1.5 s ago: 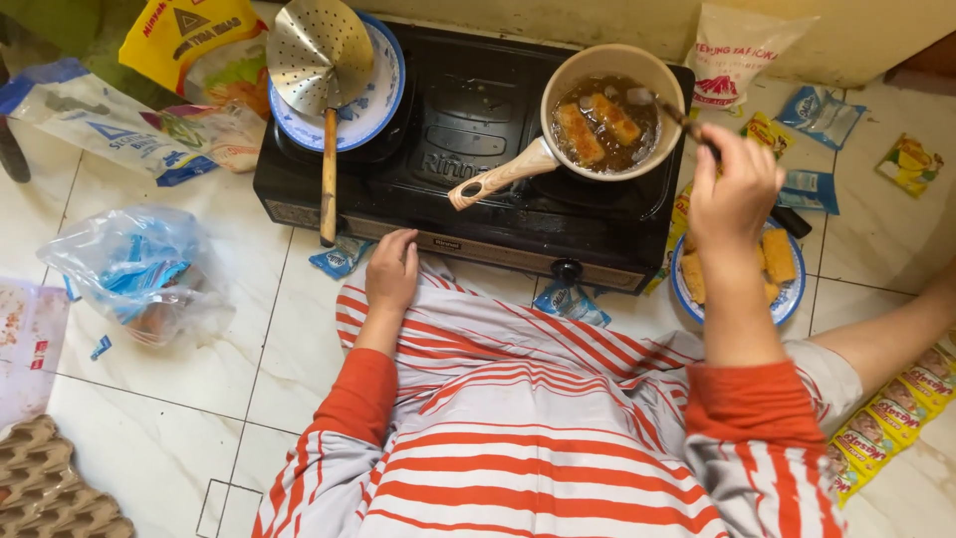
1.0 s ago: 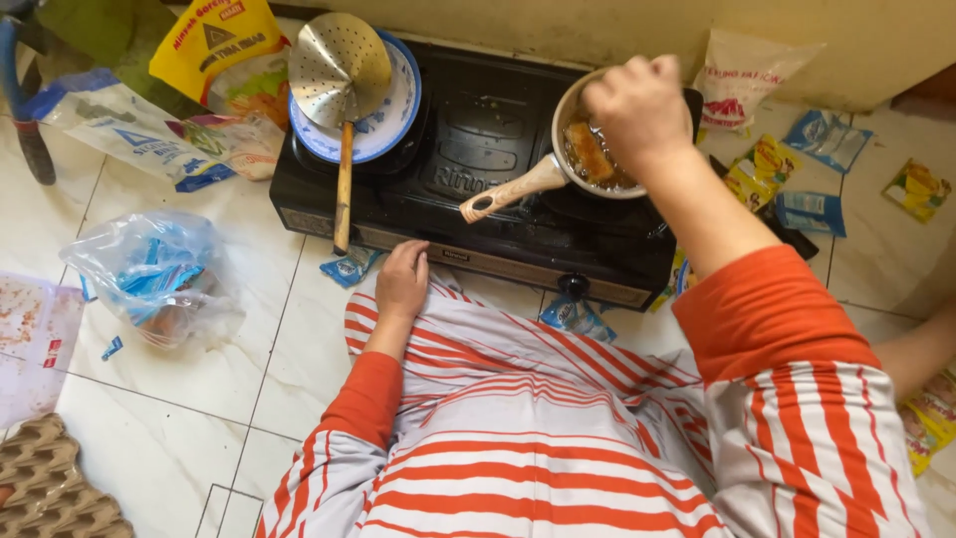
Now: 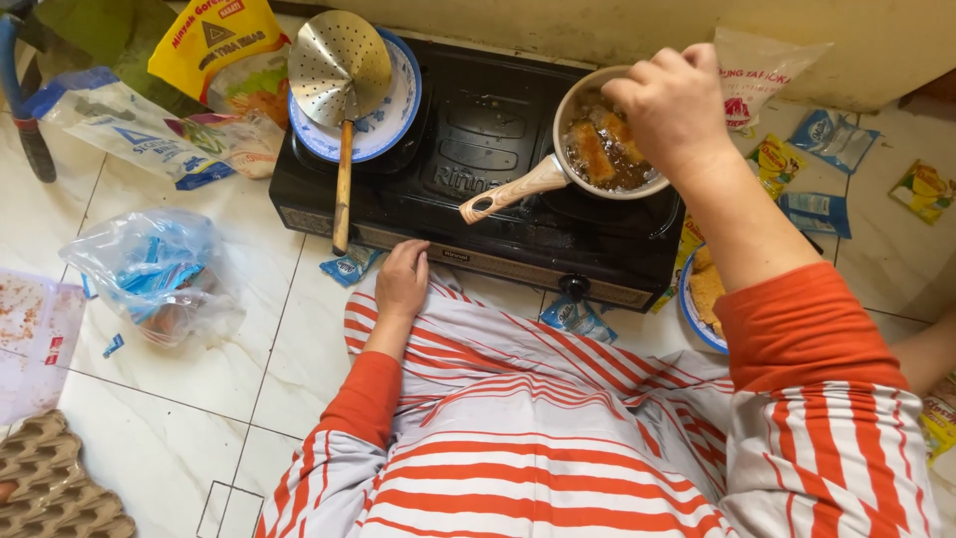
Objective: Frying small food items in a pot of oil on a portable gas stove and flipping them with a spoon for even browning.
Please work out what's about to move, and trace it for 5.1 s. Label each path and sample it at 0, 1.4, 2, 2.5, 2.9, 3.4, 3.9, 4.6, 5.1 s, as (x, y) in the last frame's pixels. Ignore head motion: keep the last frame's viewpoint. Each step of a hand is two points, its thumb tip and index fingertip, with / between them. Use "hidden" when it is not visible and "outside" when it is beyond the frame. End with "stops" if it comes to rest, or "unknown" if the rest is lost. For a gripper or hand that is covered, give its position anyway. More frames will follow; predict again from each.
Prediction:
metal spoon: hidden (644, 161) (653, 149) (660, 143) (681, 136) (683, 138) (671, 159) (658, 171) (672, 155)
breaded nugget stick: (623, 138) (630, 139) (640, 119) (654, 122) (628, 151) stops
right hand: (627, 91)/(613, 85) (678, 190)/(672, 176) (676, 175)/(675, 159) (688, 175)/(688, 160) (696, 168)/(701, 151) (693, 174)/(703, 154) (678, 185)/(689, 169) (667, 200)/(675, 187) (685, 188)/(695, 175)

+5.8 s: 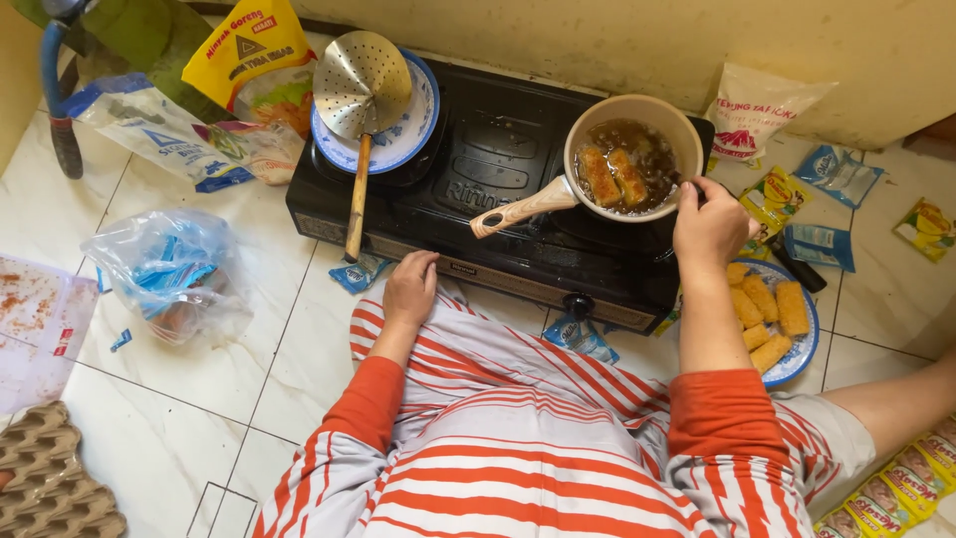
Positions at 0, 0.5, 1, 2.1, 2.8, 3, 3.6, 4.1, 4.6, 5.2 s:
metal spoon: (674, 190) (673, 177) (676, 164) (684, 162) (671, 199) (677, 191) (674, 168) (676, 192) (690, 166) (675, 189)
right hand: (687, 184)/(693, 179) (695, 178)/(694, 178) (708, 168)/(704, 168) (692, 188)/(704, 174) (686, 172)/(687, 169) (693, 165)/(694, 163) (707, 174)/(705, 170) (677, 203)/(684, 189) (696, 199)/(709, 182) (690, 196)/(695, 195)

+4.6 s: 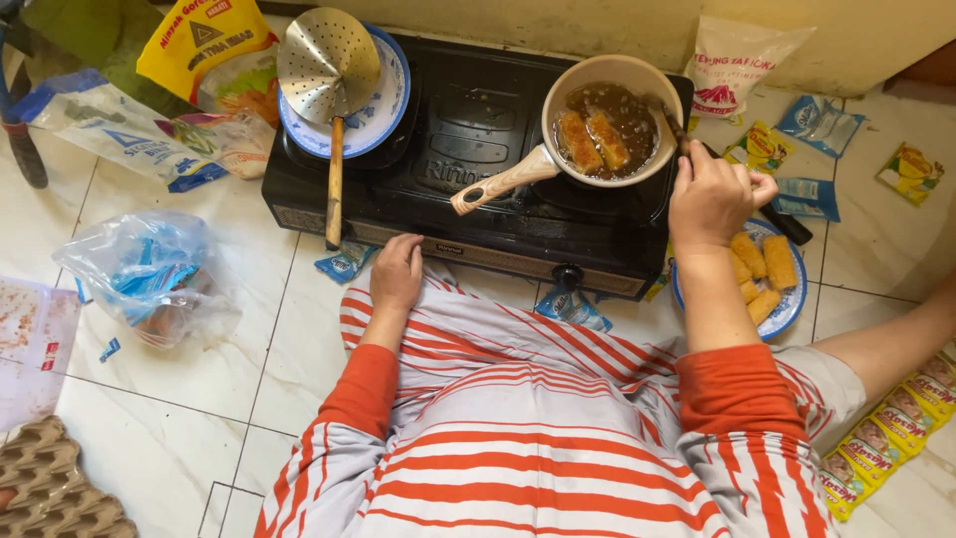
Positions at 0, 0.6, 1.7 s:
metal spoon: (672, 126) (658, 151) (658, 147)
right hand: (680, 159)/(692, 141) (674, 157)/(679, 155) (701, 151)/(693, 156)

